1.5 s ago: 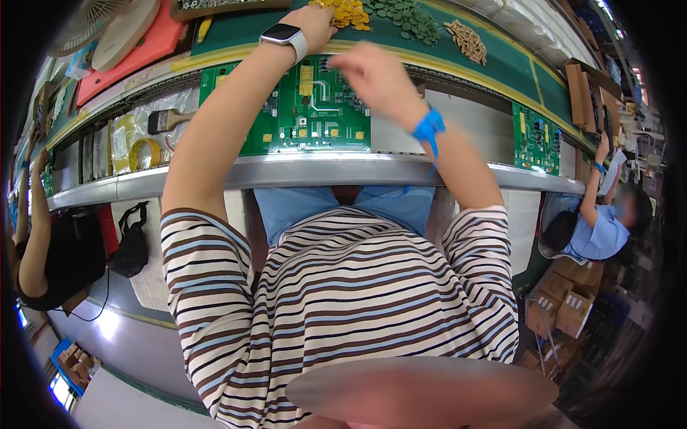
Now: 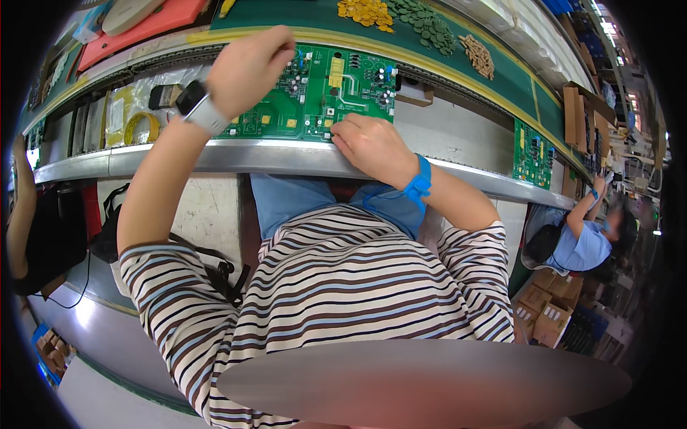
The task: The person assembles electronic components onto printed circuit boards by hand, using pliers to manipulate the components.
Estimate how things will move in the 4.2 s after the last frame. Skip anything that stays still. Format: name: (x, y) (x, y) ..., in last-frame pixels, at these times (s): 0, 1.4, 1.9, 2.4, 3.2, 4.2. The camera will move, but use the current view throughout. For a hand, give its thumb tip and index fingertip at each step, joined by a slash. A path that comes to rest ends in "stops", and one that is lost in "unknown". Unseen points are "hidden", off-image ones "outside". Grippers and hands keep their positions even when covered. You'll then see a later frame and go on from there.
yellow disc capacitor: (293, 48) (238, 126) (240, 126) stops
left hand: (291, 52)/(287, 44) (234, 129)/(237, 119) (239, 131)/(238, 125) (236, 132)/(236, 128) stops
right hand: (338, 140)/(339, 135) (340, 138)/(339, 136) (341, 142)/(345, 135) (438, 64)/(445, 50) (483, 63)/(484, 62) (474, 64)/(479, 57)

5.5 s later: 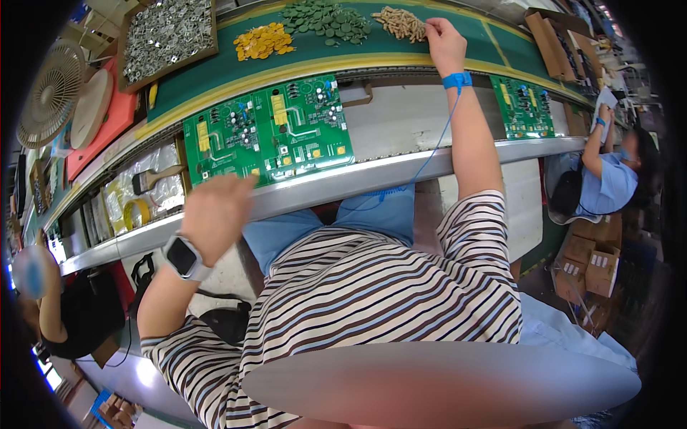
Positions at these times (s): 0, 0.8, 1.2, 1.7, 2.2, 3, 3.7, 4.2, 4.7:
small tan resistor: (426, 25) (345, 88) (341, 94) (343, 94) (341, 94) (341, 94) hidden hidden hidden
small tan resistor: hidden hidden hidden hidden hidden hidden (422, 42) (286, 63) (268, 108)
left hand: (245, 202)/(251, 182) (358, 208)/(369, 194) (356, 205)/(367, 189) (355, 206)/(364, 191) (350, 204)/(363, 190) (348, 205)/(359, 189) (349, 225)/(360, 211) stops
right hand: (427, 25)/(429, 22) (349, 94)/(349, 87) (349, 97)/(347, 91) (351, 97)/(347, 93) (349, 96)/(346, 92) (348, 96)/(348, 93) (421, 41)/(426, 41) (293, 67)/(292, 62) (275, 110)/(273, 105)

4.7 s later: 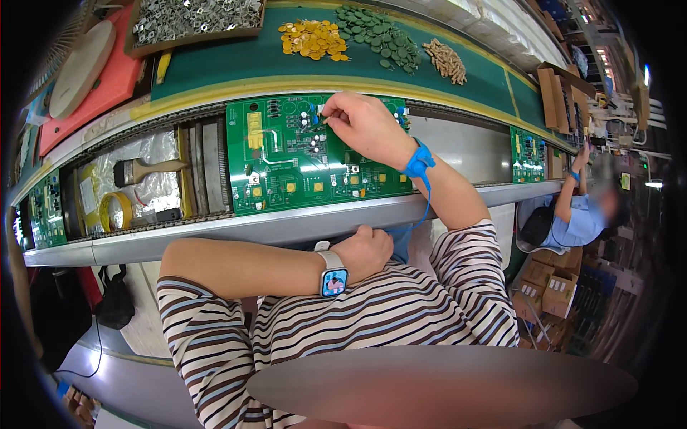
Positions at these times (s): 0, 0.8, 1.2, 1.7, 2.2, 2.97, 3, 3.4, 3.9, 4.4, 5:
green circuit board panel: (323, 150) (323, 150) (323, 150) (323, 150) (323, 150) (328, 145) (324, 145) (380, 139) (429, 140) stops
green circuit board panel: (45, 212) (45, 212) (45, 212) (45, 212) (45, 212) (49, 204) (50, 205) (59, 191) (71, 183) (108, 170) (130, 165)
left hand: (374, 255)/(386, 237) (374, 256)/(384, 237) (373, 255)/(385, 238) (373, 257)/(384, 239) (377, 253)/(381, 239) (71, 215)/(50, 207) (69, 216)/(49, 209) (75, 202)/(57, 185) (97, 199)/(73, 179) (154, 213)/(138, 175) (125, 61)/(124, 56)
right hand: (331, 120)/(329, 114) (336, 121)/(337, 115) (337, 120)/(339, 114) (341, 120)/(341, 114) (305, 222)/(285, 210) (266, 214)/(263, 205) (263, 213)/(262, 204) (333, 170)/(338, 161) (324, 106)/(326, 95) (148, 50)/(146, 49) (150, 49)/(149, 48)

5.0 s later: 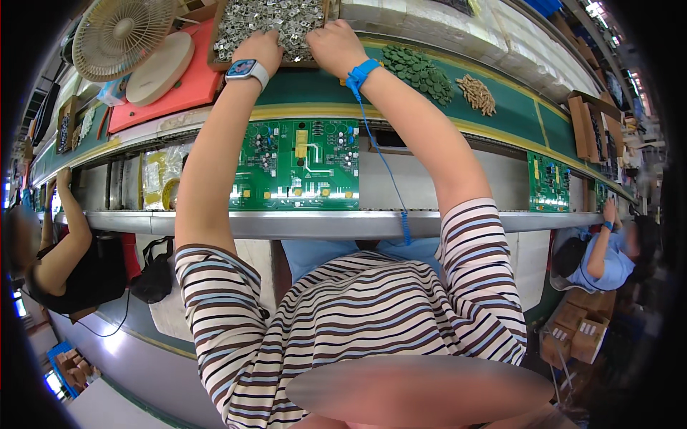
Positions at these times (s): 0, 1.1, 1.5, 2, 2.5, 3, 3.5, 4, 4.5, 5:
silver metal terminal: (311, 38) (307, 179) (315, 178) stops
silver metal terminal: hidden hidden (235, 167) (230, 181) (232, 182) (234, 182) (236, 183) (236, 183) hidden hidden
green disc varistor: hidden hidden hidden (428, 79) (423, 75) (279, 150) (228, 170) (229, 169) (235, 171) (238, 173)
green disc varistor: hidden hidden hidden hidden hidden hidden (421, 88) (421, 90) (327, 157) (323, 165)
left hand: (277, 47)/(273, 41) (282, 39)/(280, 36) (229, 180)/(230, 170) (228, 187)/(228, 180) (264, 169)/(269, 147) (280, 157)/(280, 145) (224, 176)/(224, 165) (227, 174)/(226, 164) (230, 176)/(231, 168) (232, 177)/(234, 168)
right hand: (317, 45)/(313, 44) (314, 185)/(307, 178) (330, 166)/(318, 152) (431, 87)/(429, 76) (427, 79)/(424, 67) (379, 114)/(371, 100) (423, 92)/(421, 89) (422, 95)/(420, 85) (331, 162)/(326, 153) (327, 172)/(323, 164)

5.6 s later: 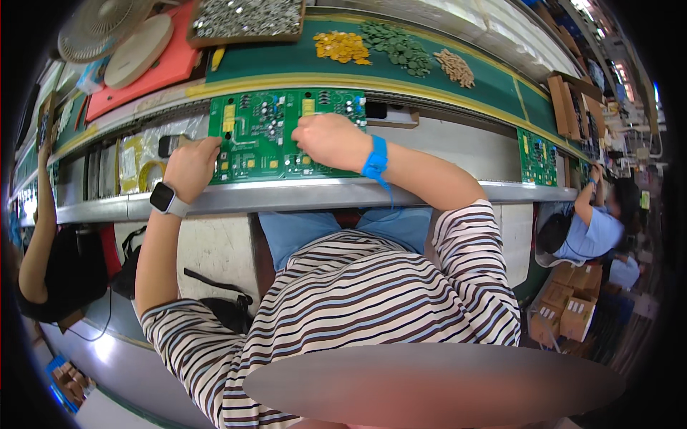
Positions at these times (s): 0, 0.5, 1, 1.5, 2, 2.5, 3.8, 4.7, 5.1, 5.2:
yellow disc capacitor: hidden hidden (322, 41) (309, 66) (307, 168) (311, 167) hidden hidden hidden hidden
small tan resistor: hidden hidden (464, 71) (473, 73) (460, 73) (460, 73) (365, 108) (368, 110) stops
left hand: (216, 149)/(217, 142) (329, 52)/(327, 47) (321, 44)/(320, 39) (310, 73)/(309, 66) (301, 170)/(306, 165) (307, 171)/(310, 165) (321, 141)/(325, 133) (323, 50)/(322, 47) (326, 50)/(325, 47) (329, 49)/(325, 47)
right hand: (303, 147)/(304, 142) (460, 79)/(463, 72) (465, 70)/(464, 67) (476, 72)/(476, 68) (463, 75)/(465, 76) (464, 75)/(466, 75) (372, 111)/(370, 105) (374, 114)/(374, 111) stops

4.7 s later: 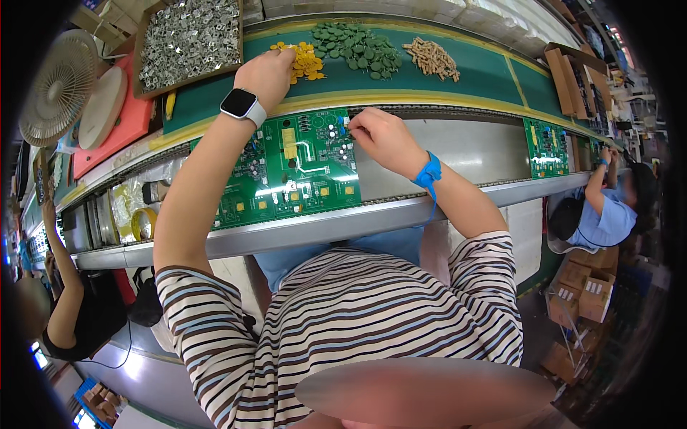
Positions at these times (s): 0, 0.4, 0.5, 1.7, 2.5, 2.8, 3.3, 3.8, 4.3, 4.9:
yellow disc capacitor: hidden (288, 61) (293, 55) (219, 208) (223, 207) (224, 206) (224, 208) (200, 97) (210, 111) (209, 112)
small tan resistor: hidden hidden hidden (451, 68) (454, 65) (457, 65) (453, 69) (279, 133) (281, 137) (287, 136)
left hand: (288, 65)/(287, 63) (289, 68)/(288, 64) (294, 65)/(290, 62) (213, 217)/(213, 208) (220, 220)/(221, 214) (221, 219)/(223, 214) (222, 219)/(224, 214) (199, 101)/(198, 91) (211, 116)/(209, 105) (211, 116)/(209, 105)
right hand: (355, 131)/(354, 127) (357, 133)/(355, 130) (359, 133)/(356, 131) (452, 66)/(454, 64) (457, 62)/(456, 58) (461, 60)/(460, 56) (455, 67)/(453, 65) (288, 134)/(283, 130) (289, 140)/(287, 133) (292, 137)/(292, 131)

